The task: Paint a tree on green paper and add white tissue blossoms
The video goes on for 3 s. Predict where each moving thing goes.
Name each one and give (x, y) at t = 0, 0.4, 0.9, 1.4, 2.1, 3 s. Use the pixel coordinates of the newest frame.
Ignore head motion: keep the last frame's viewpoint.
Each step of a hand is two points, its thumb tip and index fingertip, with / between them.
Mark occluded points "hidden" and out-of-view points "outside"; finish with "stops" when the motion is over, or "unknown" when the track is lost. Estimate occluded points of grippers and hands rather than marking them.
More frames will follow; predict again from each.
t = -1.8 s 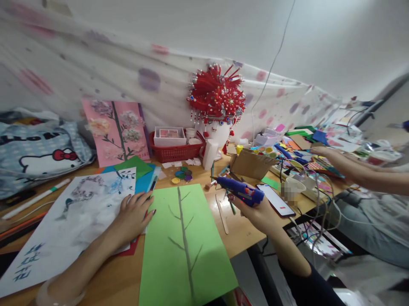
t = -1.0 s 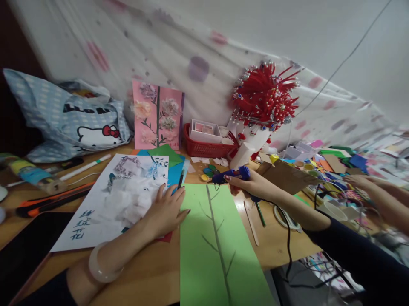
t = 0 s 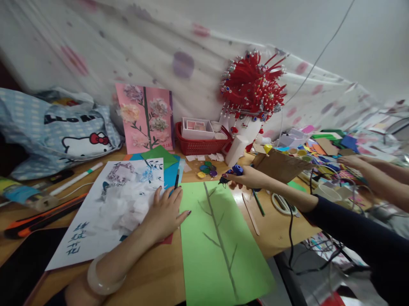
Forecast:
blue hot glue gun: (233, 173) (232, 174) (233, 173) (233, 175) (234, 174) (263, 195)
left hand: (187, 209)/(184, 193) (188, 209)/(185, 193) (187, 209)/(184, 193) (187, 208)/(184, 193) (186, 209)/(184, 193) (191, 187)/(194, 179)
right hand: (223, 176)/(234, 186) (223, 178)/(228, 184) (225, 176)/(233, 186) (224, 179)/(229, 184) (225, 180)/(231, 185) (260, 191)/(256, 209)

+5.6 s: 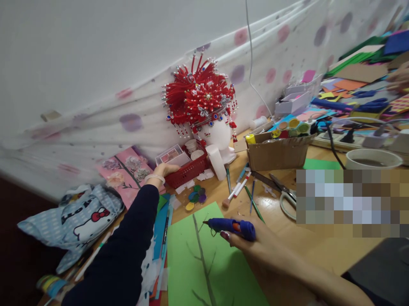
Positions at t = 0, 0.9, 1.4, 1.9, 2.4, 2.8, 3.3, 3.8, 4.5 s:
blue hot glue gun: (231, 227) (231, 229) (227, 221) (193, 196) (173, 200) (177, 202) (181, 204) (183, 210) (176, 222)
white hot glue stick: hidden hidden (165, 156) (92, 184) (36, 221) (40, 228) (41, 246) (86, 217) (139, 180)
left hand: (184, 169)/(183, 169) (180, 175)/(176, 178) (161, 161)/(158, 163) (50, 171)/(73, 169) (2, 209)/(50, 200) (13, 216)/(52, 210) (19, 234)/(55, 227) (81, 228)/(94, 229) (146, 202)/(148, 201)
right hand: (223, 235)/(234, 242) (223, 238)/(232, 243) (218, 229)/(223, 234) (184, 208)/(198, 213) (168, 214)/(182, 214) (171, 215)/(187, 217) (174, 216)/(189, 214) (174, 223)/(182, 212) (167, 240)/(189, 236)

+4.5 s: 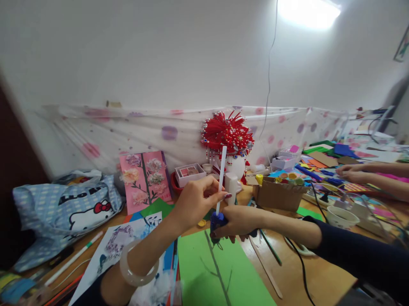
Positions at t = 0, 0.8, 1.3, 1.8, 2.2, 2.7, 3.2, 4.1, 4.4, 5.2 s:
blue hot glue gun: (217, 224) (228, 209) (226, 211) (226, 210) (227, 212) stops
white hot glue stick: (222, 177) (237, 189) (234, 192) stops
left hand: (227, 193)/(223, 194) (180, 243)/(185, 238) (178, 245)/(187, 239) stops
right hand: (212, 237)/(225, 240) (218, 213)/(234, 225) (217, 219)/(229, 225) (217, 213)/(233, 223) (218, 216)/(235, 226) (218, 218)/(232, 227) (219, 217)/(236, 229) stops

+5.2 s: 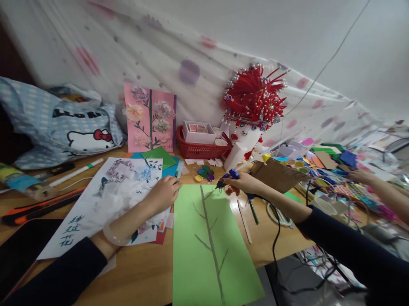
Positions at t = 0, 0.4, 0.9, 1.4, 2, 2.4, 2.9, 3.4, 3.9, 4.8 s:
white hot glue stick: (242, 161) (245, 158) (255, 158) (242, 161) (245, 163) stops
left hand: (175, 190)/(183, 188) (230, 163)/(236, 164) (255, 163)/(251, 163) (190, 184)/(194, 186) (186, 196)/(194, 195) (186, 196)/(194, 195) (186, 195)/(194, 195) (186, 196)/(194, 195) stops
right hand: (221, 180)/(232, 192) (224, 178)/(230, 184) (229, 176)/(239, 184) (220, 178)/(231, 190) stops

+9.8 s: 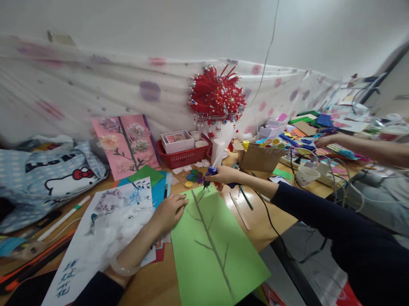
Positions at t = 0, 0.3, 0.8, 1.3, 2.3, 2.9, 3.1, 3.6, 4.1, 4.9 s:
blue hot glue gun: (210, 173) (210, 174) (211, 175) (211, 175) (215, 177) (216, 176) (217, 175) (221, 173) (226, 172) (222, 176)
white hot glue stick: (219, 153) (218, 153) (219, 154) (220, 155) (226, 156) (232, 156) (237, 153) (246, 147) (256, 152) (253, 155)
left hand: (183, 206)/(190, 204) (183, 206)/(190, 203) (182, 206)/(190, 203) (183, 206)/(189, 204) (183, 206)/(190, 204) (182, 207)/(190, 204) (182, 206)/(190, 204) (182, 206)/(189, 204) (188, 184)/(183, 175) (204, 219)/(205, 205)
right hand: (203, 178)/(217, 185) (203, 179)/(216, 185) (203, 180)/(217, 187) (202, 181)/(217, 188) (206, 182)/(219, 191) (208, 181)/(220, 190) (208, 179)/(221, 189) (212, 177)/(222, 187) (217, 176)/(225, 186) (213, 179)/(221, 187)

